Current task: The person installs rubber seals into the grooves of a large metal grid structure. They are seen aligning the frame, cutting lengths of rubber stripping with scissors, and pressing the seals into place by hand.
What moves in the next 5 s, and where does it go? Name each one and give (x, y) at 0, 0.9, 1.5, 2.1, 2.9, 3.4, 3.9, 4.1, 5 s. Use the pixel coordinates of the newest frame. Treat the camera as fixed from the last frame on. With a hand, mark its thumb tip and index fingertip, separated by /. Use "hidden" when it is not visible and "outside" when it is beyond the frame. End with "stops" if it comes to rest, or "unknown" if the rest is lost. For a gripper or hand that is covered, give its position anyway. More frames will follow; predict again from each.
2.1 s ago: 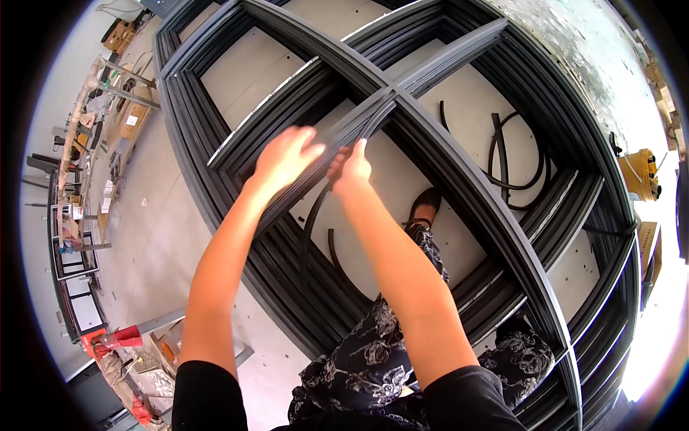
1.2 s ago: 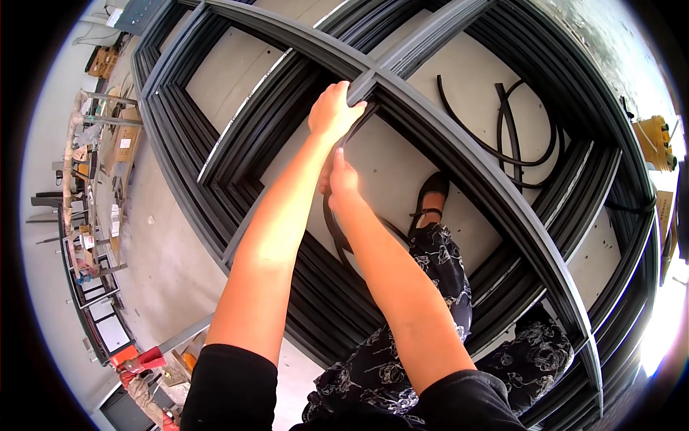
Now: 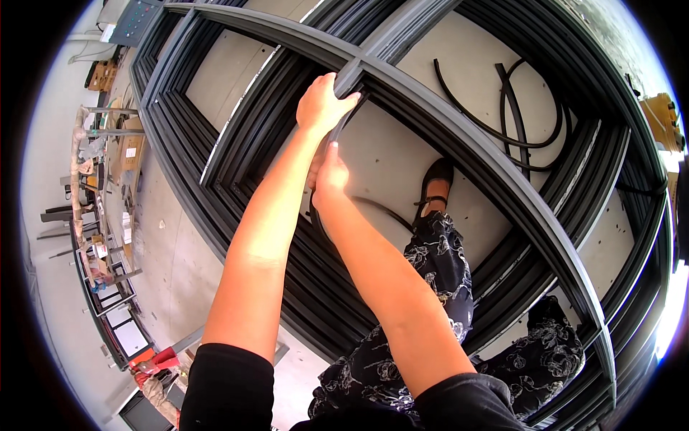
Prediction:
black rubber seal strip: (315, 194) (321, 195) (332, 194) (342, 189) (338, 176) (338, 167) (341, 163) stops
right hand: (335, 142)/(318, 160) (336, 139)/(322, 159) (350, 129)/(338, 142) (339, 129)/(331, 140) (340, 132)/(329, 149) (334, 143)/(333, 157) (378, 111)/(376, 87) (385, 112)/(374, 86) (332, 139)/(339, 156)

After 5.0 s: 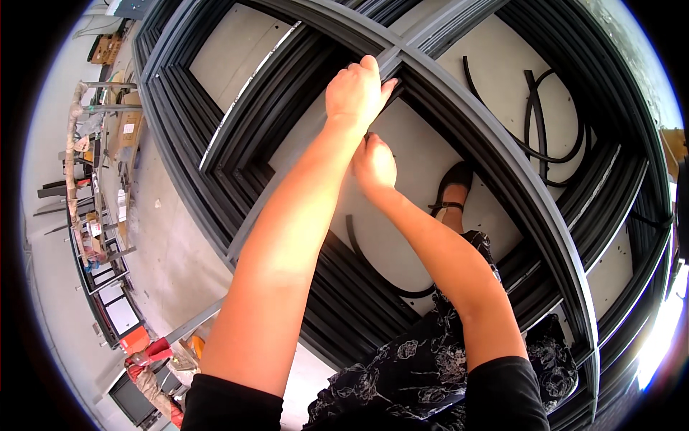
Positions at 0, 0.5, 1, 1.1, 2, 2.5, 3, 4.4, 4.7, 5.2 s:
black rubber seal strip: (364, 156) (350, 177) (360, 180) (359, 191) (319, 194) (322, 202) (308, 199) (301, 204) (294, 218) (310, 194)
left hand: (394, 84)/(364, 77) (394, 80)/(367, 75) (408, 76)/(375, 73) (406, 77)/(375, 74) (367, 108)/(340, 103) (378, 95)/(348, 96) (346, 136)/(319, 109) (324, 162)/(299, 137) (315, 167)/(291, 149) (330, 153)/(297, 155)
right hand: (356, 133)/(361, 151) (354, 129)/(353, 146) (348, 136)/(338, 135) (342, 154)/(325, 152) (293, 239)/(295, 239) (287, 237)/(290, 228) (294, 257)/(298, 252) (287, 258)/(289, 255) stops

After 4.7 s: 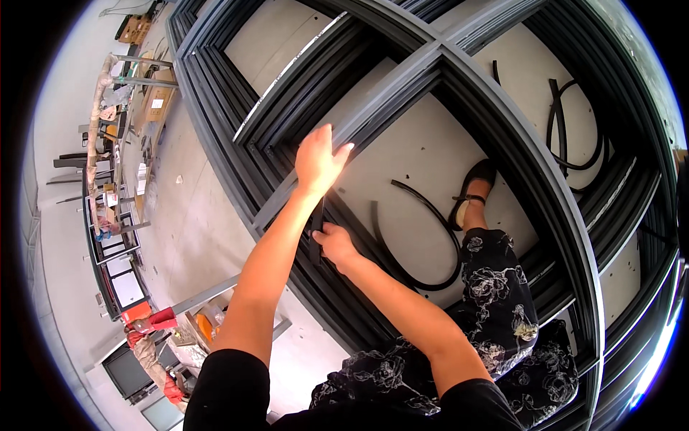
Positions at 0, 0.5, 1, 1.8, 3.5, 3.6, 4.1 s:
black rubber seal strip: (323, 194) (341, 172) (346, 162) (326, 172) stops
left hand: (350, 146)/(328, 126) (365, 133)/(333, 133) (363, 131)/(336, 125) (318, 176)/(300, 159) (300, 207)/(274, 182) (286, 213)/(268, 194) (286, 210)/(269, 194)
right hand: (313, 231)/(311, 232) (311, 232)/(313, 229) (303, 249)/(309, 243) (378, 328)/(381, 313) (404, 287)/(411, 273) stops

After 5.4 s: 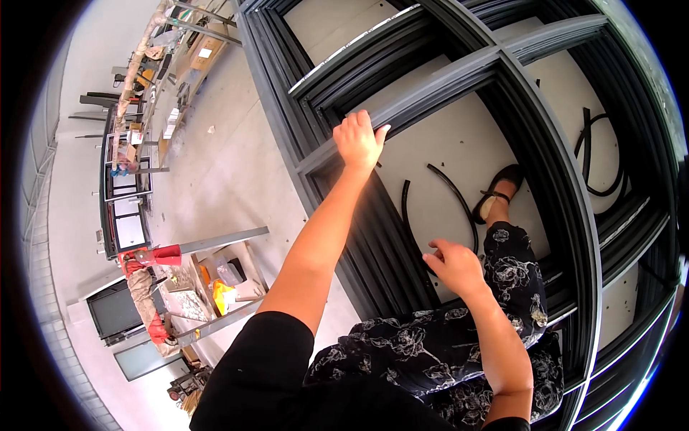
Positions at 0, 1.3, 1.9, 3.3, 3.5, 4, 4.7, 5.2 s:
orange and yellow scissors: hidden hidden (438, 427) (608, 326) (610, 243) (474, 152) (394, 130) (368, 111)
left hand: (386, 127)/(366, 120) (403, 251)/(404, 240) unknown
right hand: (427, 257)/(434, 247) (497, 332)/(511, 314) (447, 425)/outside (609, 323)/(619, 315) (601, 240)/(611, 223) (475, 165)/(473, 138) (404, 125)/(395, 118) (379, 101)/(372, 90)

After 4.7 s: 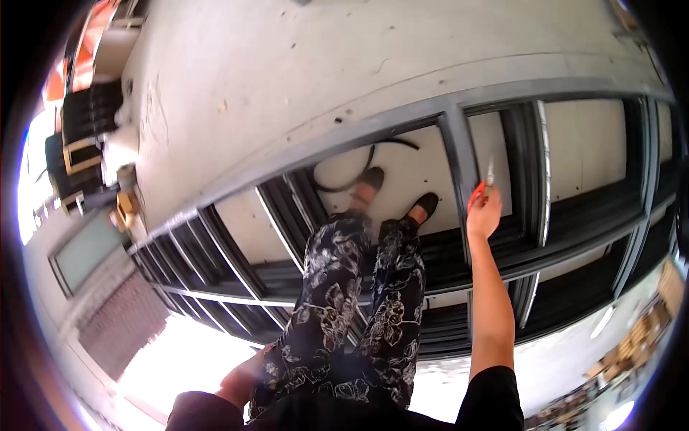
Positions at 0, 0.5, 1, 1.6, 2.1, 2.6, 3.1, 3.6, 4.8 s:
black rubber seal strip: (318, 185) (318, 185) (318, 185) (318, 185) (318, 185) (318, 185) (318, 185) (318, 185) (279, 231)
orange and yellow scissors: (483, 189) (515, 194) (523, 220) (494, 219) (499, 309) (494, 308) (468, 337) (465, 344) (465, 344)
right hand: (484, 193)/(494, 185) (515, 196)/(528, 190) (523, 221)/(538, 213) (500, 203)/(510, 201) (500, 303)/(516, 298) (496, 303)/(508, 301) (493, 304)/(508, 296) (382, 200)/(382, 186) (266, 249)/(256, 244)

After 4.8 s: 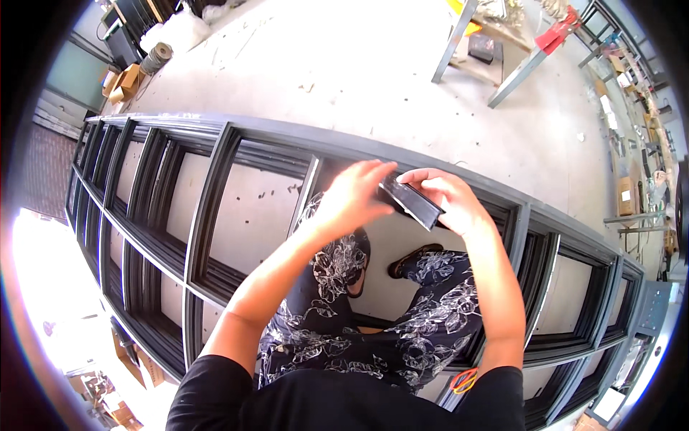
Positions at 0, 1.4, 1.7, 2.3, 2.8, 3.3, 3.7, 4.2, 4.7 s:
black rubber seal strip: (371, 199) (407, 256) (391, 258) (386, 255) (381, 257) (384, 264) (386, 263) (407, 244) (411, 152)
left hand: (382, 201)/(385, 167) (432, 226)/(429, 222) (417, 229)/(415, 227) (415, 236)/(410, 231) (415, 230)/(414, 232) (412, 234)/(406, 234) (420, 229)/(411, 235) (407, 233)/(402, 229) (408, 157)/(420, 150)
right hand: (419, 186)/(401, 179) (473, 213)/(456, 228) (427, 228)/(431, 236) (415, 235)/(422, 241) (420, 238)/(425, 244) (468, 216)/(451, 230) (452, 213)/(448, 220) (483, 198)/(482, 208) (494, 183)/(487, 178)

